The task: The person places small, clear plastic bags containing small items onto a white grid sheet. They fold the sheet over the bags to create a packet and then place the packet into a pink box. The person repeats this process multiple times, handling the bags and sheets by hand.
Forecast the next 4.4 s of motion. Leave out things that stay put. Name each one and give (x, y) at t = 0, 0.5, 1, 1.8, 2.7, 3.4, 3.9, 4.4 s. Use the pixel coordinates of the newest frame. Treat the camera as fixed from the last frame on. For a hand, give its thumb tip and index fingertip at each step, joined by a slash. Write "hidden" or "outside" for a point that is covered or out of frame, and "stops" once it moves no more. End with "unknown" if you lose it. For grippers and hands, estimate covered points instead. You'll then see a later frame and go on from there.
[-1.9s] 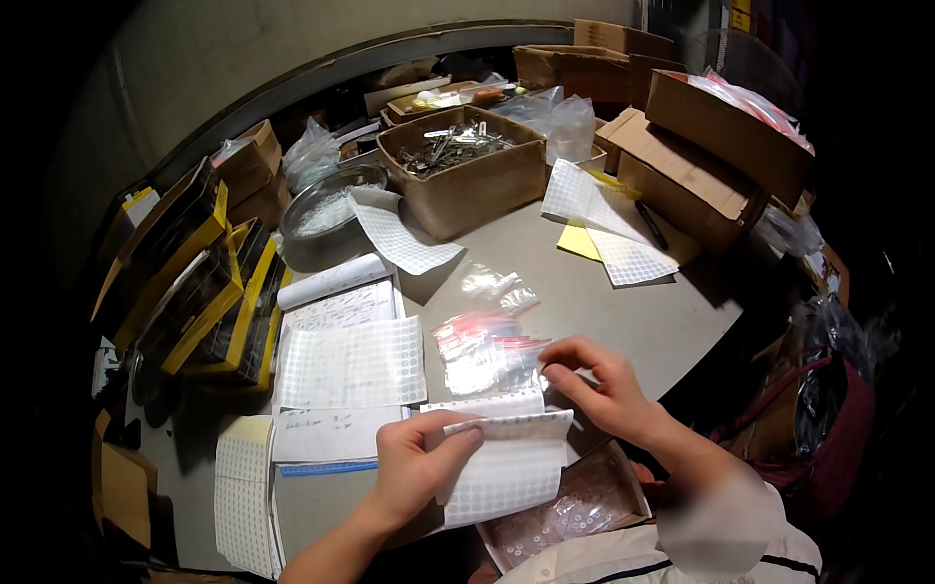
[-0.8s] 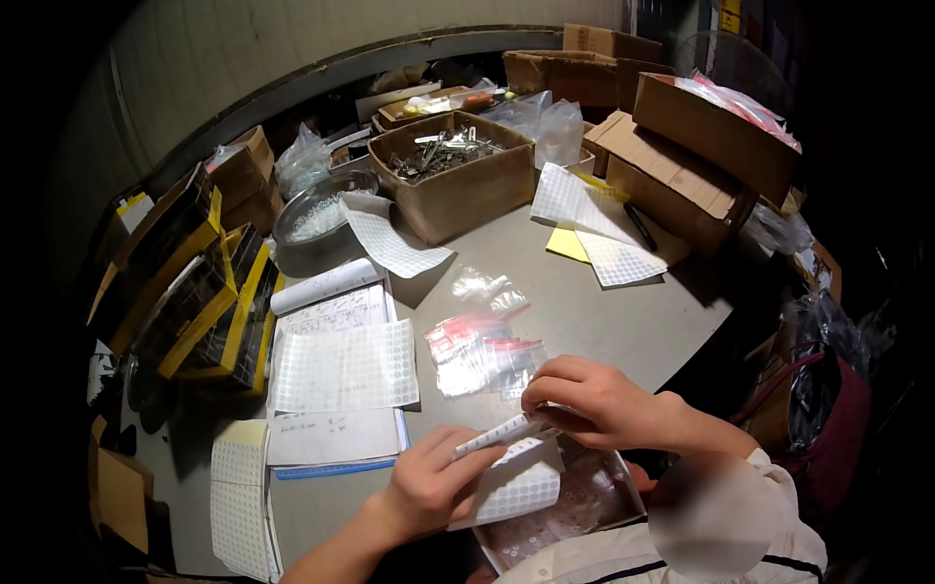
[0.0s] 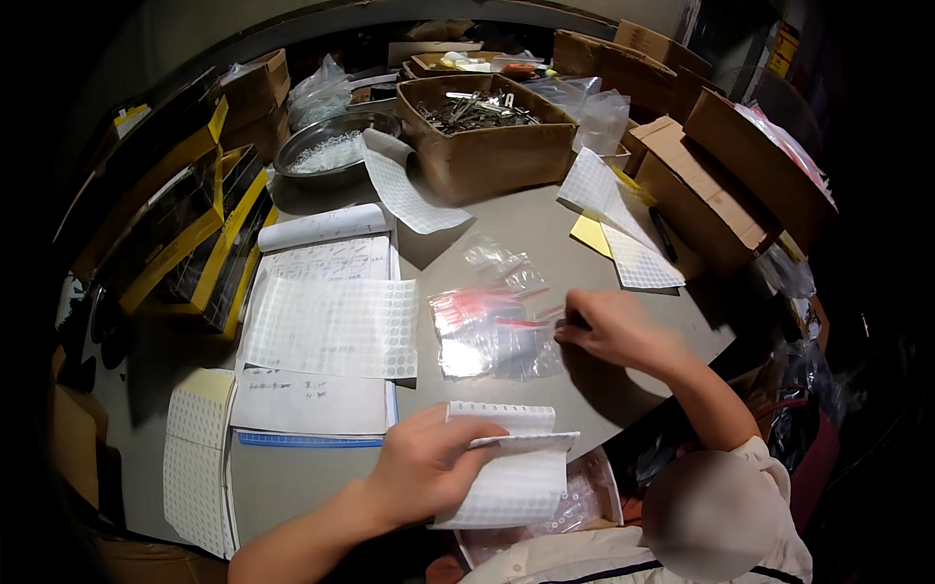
folded white sheet of round stickers: (508, 467) (515, 466) (518, 467) (493, 466) (499, 462) (500, 458) (494, 453) (487, 446)
small clear zip bag: (549, 333) hidden hidden (609, 331) (603, 330) (605, 317) (607, 306) hidden
small clear zip bag: hidden (544, 340) (557, 338) (583, 334) (583, 334) (565, 298) (580, 291) (580, 291)
left hand: (488, 451)/(497, 434) (493, 453)/(497, 434) (488, 456)/(497, 436) (476, 430)/(471, 422) (476, 432)/(475, 421) (478, 429)/(473, 419) (467, 419)/(460, 411) (460, 409)/(454, 408)
right hand: (562, 334)/(576, 322) (569, 332)/(576, 320) (539, 331)/(530, 314) (543, 435)/(532, 421) (599, 333)/(594, 318) (558, 312)/(568, 292) (540, 413)/(541, 393) (570, 341)/(570, 325)

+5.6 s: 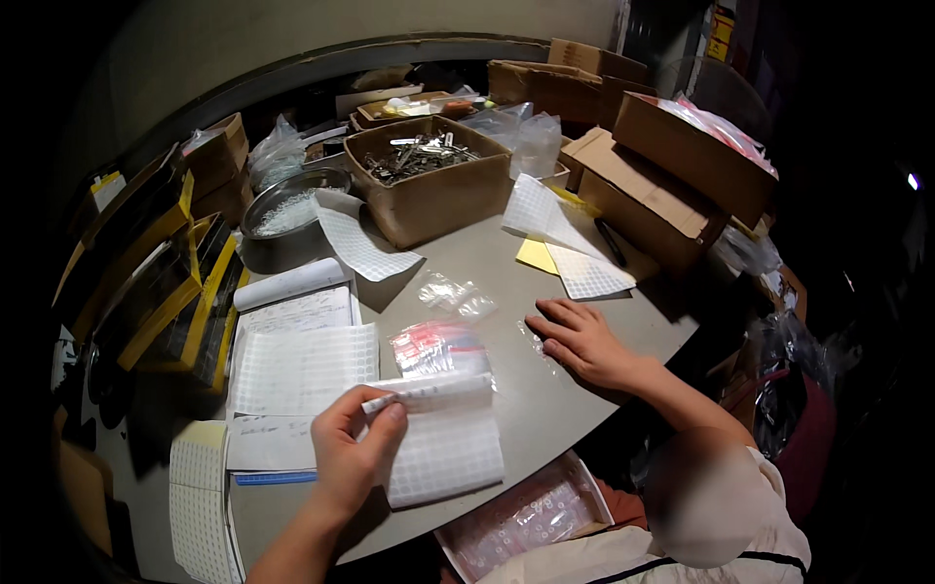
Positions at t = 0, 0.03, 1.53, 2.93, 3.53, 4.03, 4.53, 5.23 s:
folded white sheet of round stickers: (441, 438) (440, 439) (471, 481) (473, 475) (475, 474) (476, 473) (473, 482) (472, 485)
small clear zip bag: hidden hidden hidden (503, 359) hidden hidden (568, 354) (599, 360)
small clear zip bag: hidden hidden hidden hidden (499, 344) (512, 346) (529, 349) (529, 349)
left hand: (397, 411)/(397, 410) (393, 408)/(393, 407) (438, 476)/(457, 457) (447, 460)/(445, 447) (454, 462)/(450, 449) (453, 460)/(449, 450) (447, 457)/(440, 447) (446, 455)/(440, 453)
right hand: (549, 349)/(531, 324) (550, 356)/(532, 329) (500, 445)/(476, 425) (530, 353)/(543, 339) (527, 343)/(516, 327) (500, 349)/(488, 334) (480, 456)/(473, 438) (582, 349)/(582, 350)

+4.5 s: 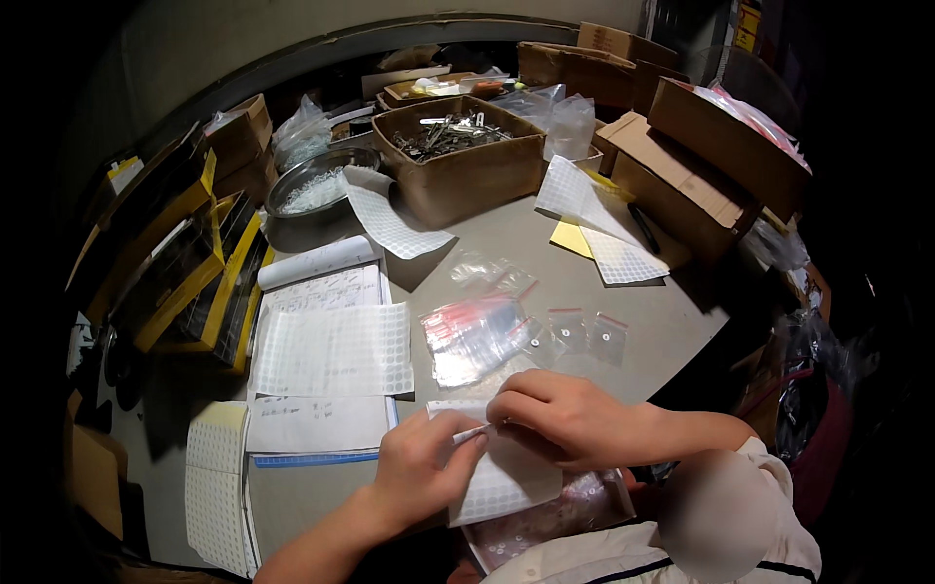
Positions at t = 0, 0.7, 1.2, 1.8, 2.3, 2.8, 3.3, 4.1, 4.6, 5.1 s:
folded white sheet of round stickers: (504, 467) (501, 469) (502, 467) (504, 464) (504, 464) (507, 461) (507, 463) (503, 461) (502, 448) (491, 442)
small clear zip bag: (608, 339) (636, 346) hidden hidden hidden hidden (585, 288) (593, 302) (576, 308) (574, 367)
small clear zip bag: (568, 331) (568, 331) (574, 326) (557, 267) (568, 270) (567, 283) (566, 295) (566, 295) (560, 299) (549, 352)
left hand: (478, 440)/(471, 430) (477, 438)/(470, 436) (478, 438)/(473, 431) (480, 439)/(475, 433) (482, 439)/(475, 430) (483, 438)/(476, 431) (482, 436)/(474, 424) (474, 433)/(468, 426) (468, 422)/(463, 419) (449, 414)/(446, 410)
right hand: (514, 440)/(507, 422) (618, 334)/(617, 335) (585, 329)/(587, 316) (569, 271)/(568, 263) (577, 270)/(583, 251) (527, 264)/(522, 246) (582, 303)/(581, 257) (645, 303)/(629, 273) (584, 310)/(562, 277) (571, 389)/(562, 340)

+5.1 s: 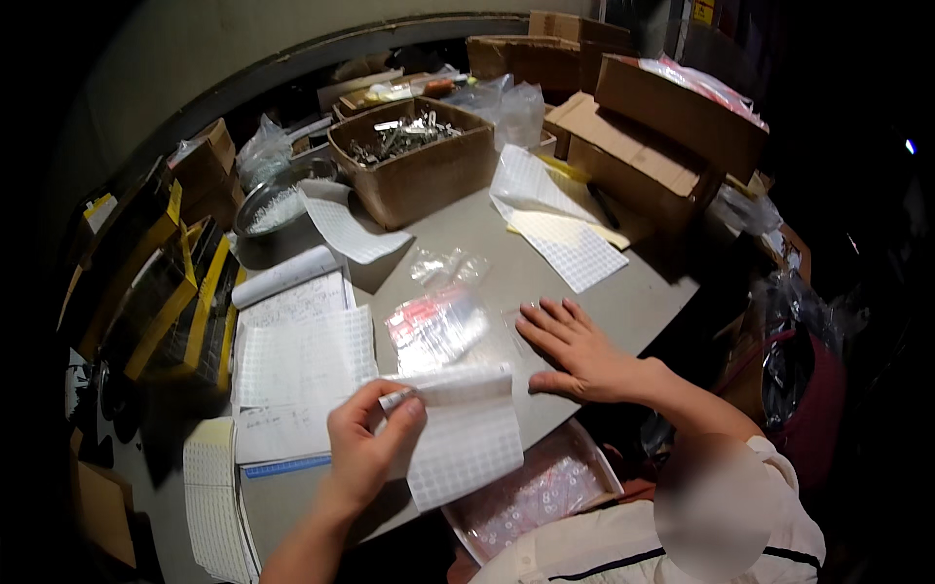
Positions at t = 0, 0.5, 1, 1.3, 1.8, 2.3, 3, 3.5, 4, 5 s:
folded white sheet of round stickers: (460, 431) (457, 426) (466, 431) (472, 435) (478, 444) (459, 464) (479, 458) (479, 459) (485, 446) (484, 440)
small clear zip bag: hidden hidden hidden hidden hidden hidden hidden hidden (430, 266) (471, 301)
left hand: (415, 406)/(414, 403) (403, 398)/(399, 398) (417, 415)/(414, 410) (421, 421)/(417, 414) (443, 435)/(441, 424) (452, 436)/(452, 415) (445, 454)/(457, 434) (458, 447)/(461, 431) (460, 437)/(455, 425) (461, 437)/(453, 426)
right hand: (541, 372)/(526, 325) (587, 428)/(550, 455) (618, 411)/(622, 411) (606, 467)/(604, 450) (580, 438)/(581, 434) (458, 431)/(445, 401) (477, 402)/(459, 379) (457, 415)/(440, 393) (485, 272)/(489, 271) (497, 307)/(523, 297)

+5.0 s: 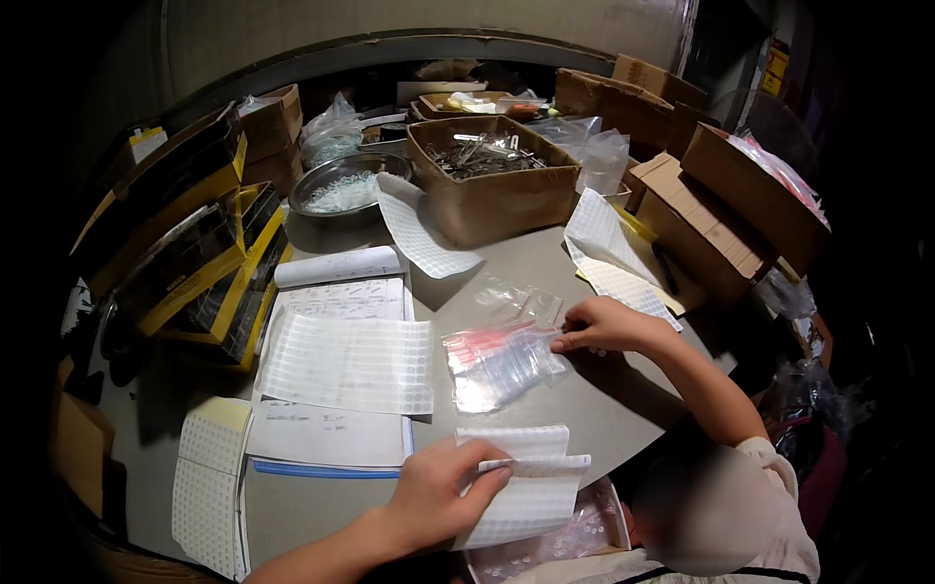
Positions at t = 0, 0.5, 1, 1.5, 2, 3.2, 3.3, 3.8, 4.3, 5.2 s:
folded white sheet of round stickers: (526, 482) (526, 484) (528, 486) (534, 488) (518, 500) (542, 490) (539, 491) (542, 490) (535, 499) (531, 495)
small clear zip bag: (555, 347) (607, 385) (607, 385) (607, 385) (607, 385) (598, 330) (600, 337) (603, 341) stops
small clear zip bag: hidden hidden (560, 340) (549, 331) (563, 330) (563, 330) (563, 330) (561, 316) (594, 342) (594, 342)
right hand: (552, 349)/(575, 344) (554, 364)/(554, 350) (576, 353)/(581, 334) (564, 346)/(555, 333) (519, 475)/(514, 456) (597, 337)/(606, 332) (603, 344)/(615, 335) (576, 327)/(573, 314) (528, 461)/(526, 436) (655, 335)/(650, 307)

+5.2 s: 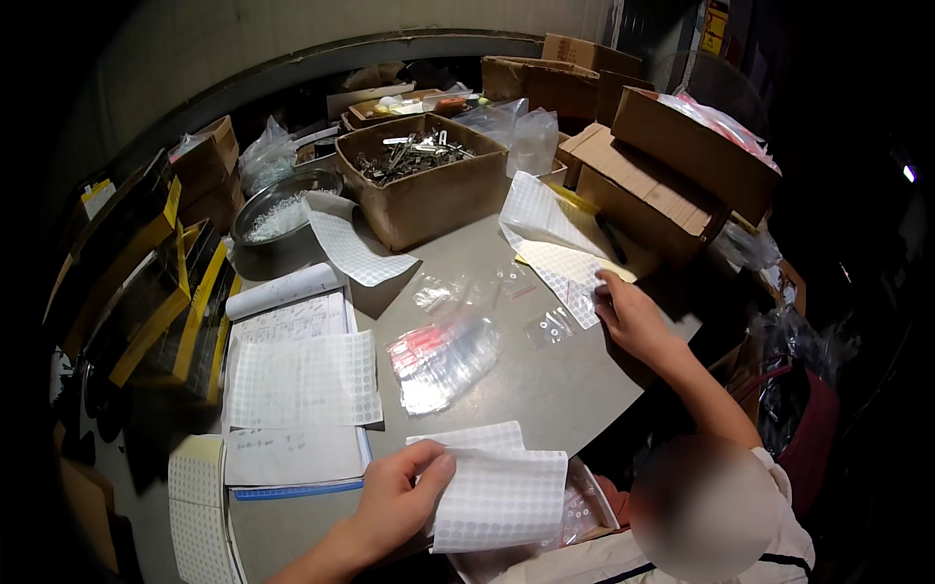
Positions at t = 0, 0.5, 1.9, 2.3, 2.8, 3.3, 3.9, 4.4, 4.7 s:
folded white sheet of round stickers: (497, 488) (493, 486) (474, 454) (422, 423) (437, 431) (483, 469) (477, 471) (480, 521) (481, 513)
small clear zip bag: (555, 327) (554, 363) (540, 365) (542, 374) (533, 490) hidden hidden hidden hidden
left hand: (449, 462)/(450, 464) (441, 458)/(444, 464) (401, 434)/(414, 431) (339, 398)/(354, 396) (355, 411)/(367, 406) (419, 455)/(431, 446) (427, 471)/(442, 454) (462, 504)/(485, 483) (464, 496)/(479, 475)
right hand: (606, 307)/(596, 280) (578, 360)/(578, 332) (545, 353)/(538, 320) (540, 397)/(533, 331) (618, 492)/(559, 498) (557, 460)/(553, 439) (556, 432)/(550, 408) (476, 483)/(429, 447) (476, 467)/(430, 433)

